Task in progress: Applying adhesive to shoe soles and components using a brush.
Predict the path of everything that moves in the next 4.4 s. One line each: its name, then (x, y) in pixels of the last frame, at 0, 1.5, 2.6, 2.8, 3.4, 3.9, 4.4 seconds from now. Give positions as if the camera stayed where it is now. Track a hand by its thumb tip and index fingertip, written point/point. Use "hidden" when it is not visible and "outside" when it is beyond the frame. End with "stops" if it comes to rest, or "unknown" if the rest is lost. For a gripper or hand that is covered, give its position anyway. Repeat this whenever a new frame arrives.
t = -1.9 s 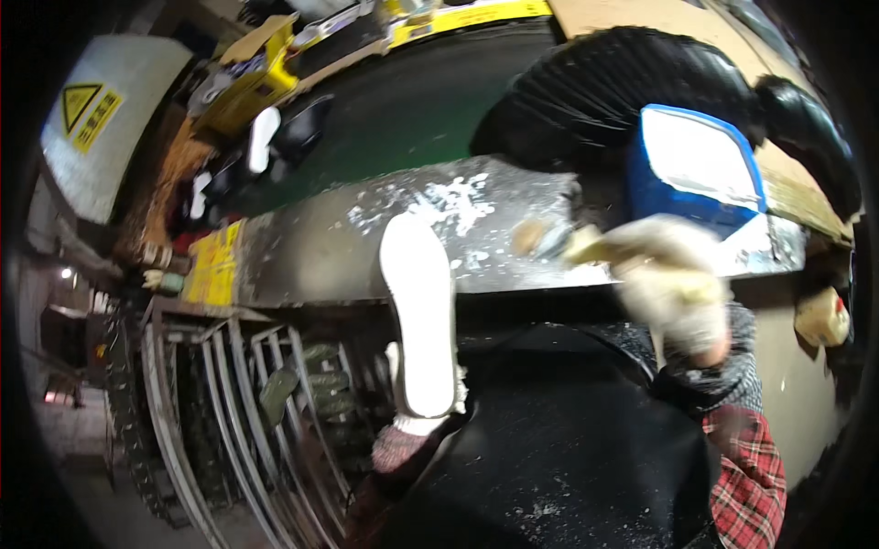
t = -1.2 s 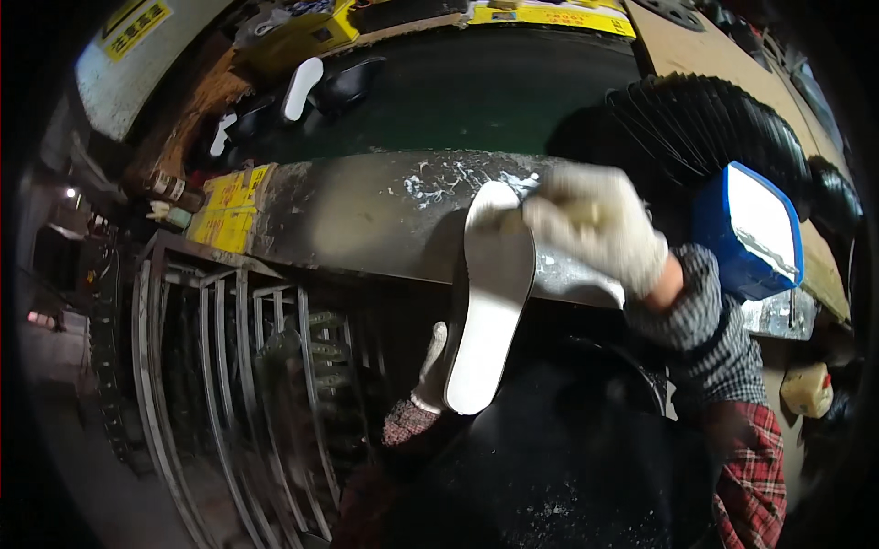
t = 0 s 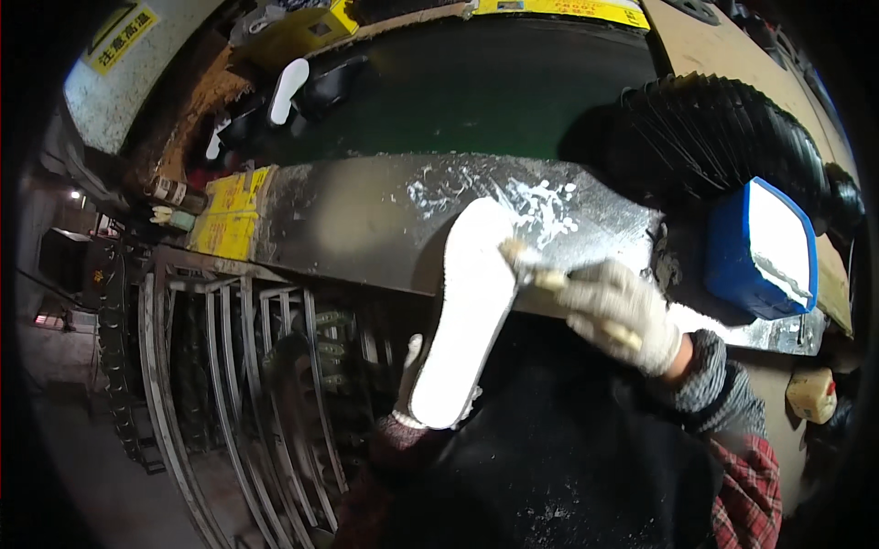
wooden-handled glue brush: (563, 285) (807, 305) (468, 313) (525, 429) (695, 250) (650, 298) (621, 279)
green shoe last with white insole: (464, 313) (306, 97) stops
black shoe upper: hidden (453, 273) (526, 202) (519, 231) (490, 274) (343, 99) (343, 99)
left hand: (408, 331)/(471, 337) (446, 228)/(460, 222) (500, 289)/(500, 272) (491, 278)/(487, 282) (458, 266)/(477, 278) (412, 121)/(431, 116) (269, 362)/(281, 357)
right hand: (572, 319)/(557, 299) (803, 302)/(806, 302) (479, 328)/(467, 278) (530, 464)/(513, 425) (712, 283)/(712, 250) (666, 320)/(668, 296) (652, 298)/(650, 276)

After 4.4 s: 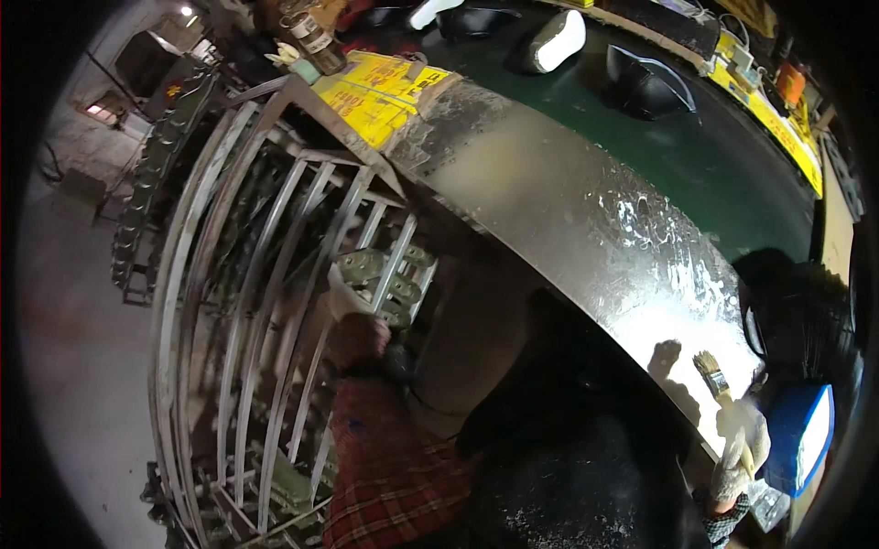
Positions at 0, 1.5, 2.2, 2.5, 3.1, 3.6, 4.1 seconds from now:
wooden-handled glue brush: (724, 398) (771, 481) (762, 362) (720, 414) (732, 386) (724, 385) (761, 476)
green shoe last with white insole: hidden (616, 365) (634, 369) (643, 377) (633, 373) (617, 354) (650, 82)
left hand: (331, 265)/(345, 264) (548, 354)/(588, 407) (566, 351)/(602, 376) (594, 350)/(639, 367) (567, 352)/(611, 377) (548, 343)/(598, 362) (698, 208)/(684, 233)
right hand: (737, 428)/(740, 408) (772, 493)/(781, 478) (762, 358)/(753, 349) (719, 421)/(712, 415) (746, 390)/(738, 377) (713, 404)/(728, 380) (751, 493)/(762, 476)

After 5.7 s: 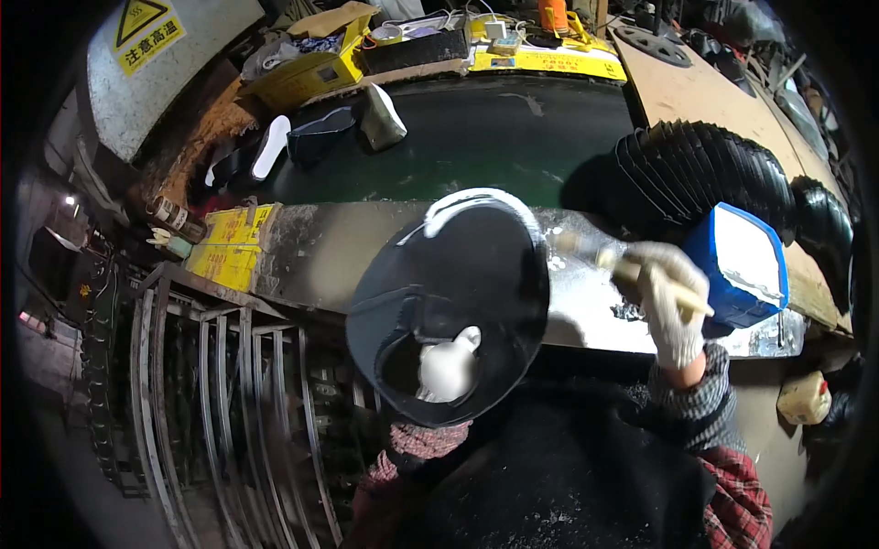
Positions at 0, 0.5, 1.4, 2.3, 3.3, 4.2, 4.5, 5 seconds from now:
wooden-handled glue brush: (626, 269) (576, 397) (636, 309) (470, 390) (553, 348) (800, 276) (796, 283) (540, 277)
black shoe upper: (448, 309) (491, 255) (452, 169) (395, 145) stops
green shoe last with white insole: hidden hidden hidden hidden hidden (405, 304) (473, 333) (480, 343)
left hand: (462, 326)/(475, 317) (482, 300)/(506, 302) (489, 236)/(492, 191) outside (277, 420)/(286, 414) (393, 404)/(471, 317) (461, 362)/(521, 340) (434, 371)/(488, 365)
right hand: (647, 264)/(631, 249) (596, 425)/(578, 398) (644, 330)/(648, 304) (486, 406)/(486, 377) (560, 374)/(561, 346) (816, 277)/(809, 270) (806, 279)/(801, 276) (546, 284)/(540, 269)

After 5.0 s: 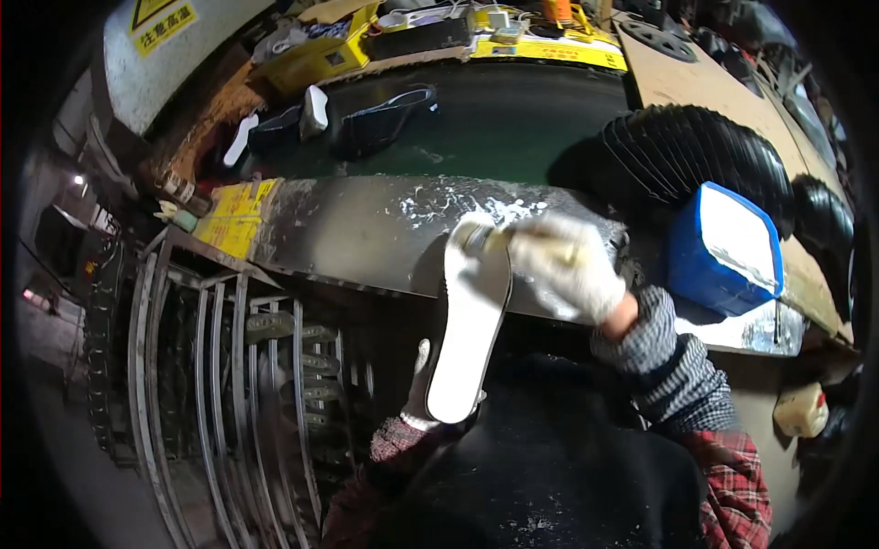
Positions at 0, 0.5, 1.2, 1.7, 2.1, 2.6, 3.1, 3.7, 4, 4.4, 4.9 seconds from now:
wooden-handled glue brush: (519, 244) (508, 251) (525, 396) (570, 218) (551, 315) (766, 332) (764, 351) (681, 318) (610, 280) (519, 222) (600, 279)
green shoe last with white insole: (468, 318) (488, 319) (477, 305) (471, 326) (413, 268) (370, 105) stops
stack of black shoe uppers: hidden hidden hidden hidden hidden hidden hidden (311, 145) (302, 224) stops
left hand: (419, 341)/(471, 337) (423, 337)/(478, 330) (423, 328)/(471, 317) (408, 338)/(462, 337) (361, 281)/(428, 309) (550, 139)/(561, 158) (586, 112)/(610, 123) (319, 172)/(300, 162) (268, 213)/(253, 204) (260, 223)/(250, 211) (317, 263)/(327, 257)
right hand: (524, 250)/(520, 237) (503, 256)/(501, 257) (543, 415)/(538, 388) (577, 228)/(573, 213) (557, 349)/(552, 315) (752, 358)/(778, 345) (740, 344)/(760, 330) (683, 348)/(690, 319) (613, 294)/(611, 275) (518, 219)/(523, 213) (585, 278)/(589, 267)

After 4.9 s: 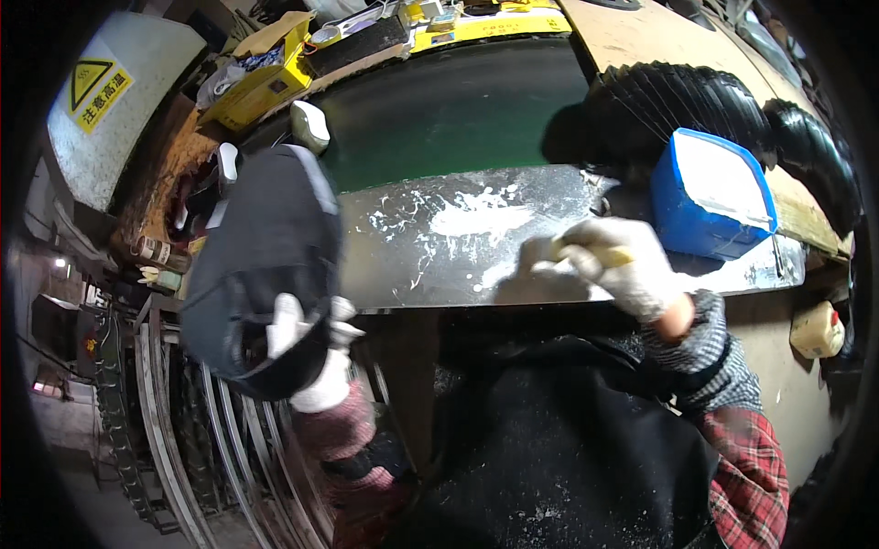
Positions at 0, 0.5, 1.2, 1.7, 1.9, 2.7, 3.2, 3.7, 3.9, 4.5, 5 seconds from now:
wooden-handled glue brush: (584, 254) (750, 195) (583, 227) (448, 320) (479, 401) (638, 289) (644, 268) (667, 234) (673, 222) (638, 235) (637, 278)
black shoe upper: (264, 268) (471, 252) (424, 285) (480, 238) (506, 227) (433, 278) (474, 317) (426, 340) (433, 352) (402, 344) (405, 333)
left hand: (295, 302)/(303, 294) (500, 282)/(492, 256) (456, 313)/(443, 290) (468, 301)/(473, 292) (428, 305)/(438, 294) (478, 293)/(489, 285) (520, 304)/(533, 299) (414, 311)/(433, 298) (441, 323)/(451, 305) (412, 324)/(416, 302) (422, 332)/(423, 306)
right hand: (568, 257)/(570, 243) (757, 181)/(752, 187) (603, 225)/(588, 218) (470, 353)/(447, 309) (493, 434)/(465, 389) (650, 312)/(648, 280) (645, 316)/(653, 265) (677, 228)/(658, 217) (680, 200)/(660, 207) (662, 222)/(642, 223) (642, 287)/(639, 258)

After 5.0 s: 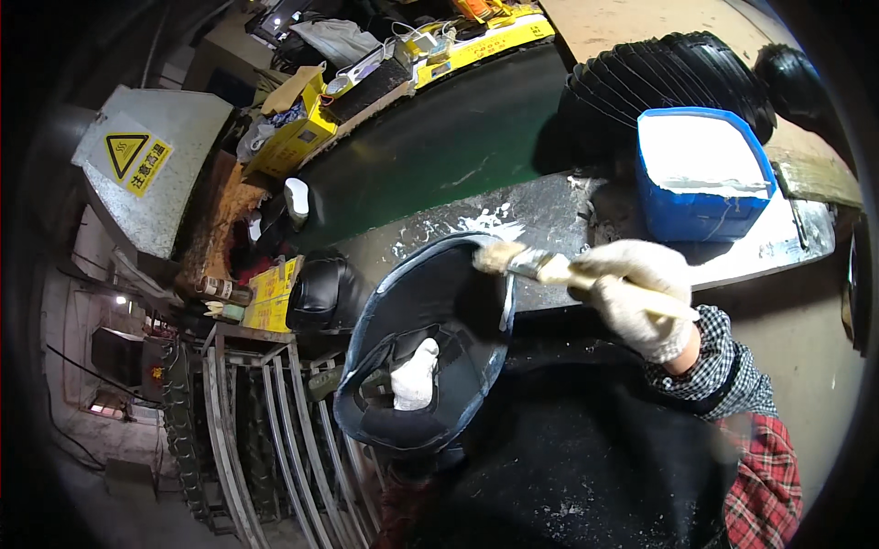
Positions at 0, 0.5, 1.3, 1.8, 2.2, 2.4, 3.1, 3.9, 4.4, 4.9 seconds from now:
wooden-handled glue brush: (580, 279) (578, 261) (624, 261) (547, 269) (509, 290) (515, 295) (761, 161) (485, 248) (456, 328) (464, 378)
black shoe upper: (426, 343) (418, 339) (377, 186) (309, 196) stops
green shoe last with white insole: (324, 383) (324, 383) (324, 383) (324, 383) (335, 380) (334, 391) (442, 335) (454, 329) (460, 322) (447, 328)
left hand: (425, 340)/(426, 319) (433, 348)/(429, 326) (397, 217)/(392, 208) (354, 368)/(363, 358) (320, 377)/(337, 370) (329, 405)/(338, 390) (396, 360)/(465, 308) (438, 361)/(478, 348) (436, 356)/(470, 336) (426, 354)/(462, 334)
right hand: (584, 287)/(581, 258) (594, 244)/(580, 253) (643, 247)/(642, 259) (550, 259)/(561, 256) (505, 286)/(523, 280) (515, 299)/(528, 292) (766, 150)/(764, 151) (482, 254)/(483, 250) (439, 339)/(446, 330) (487, 364)/(487, 353)

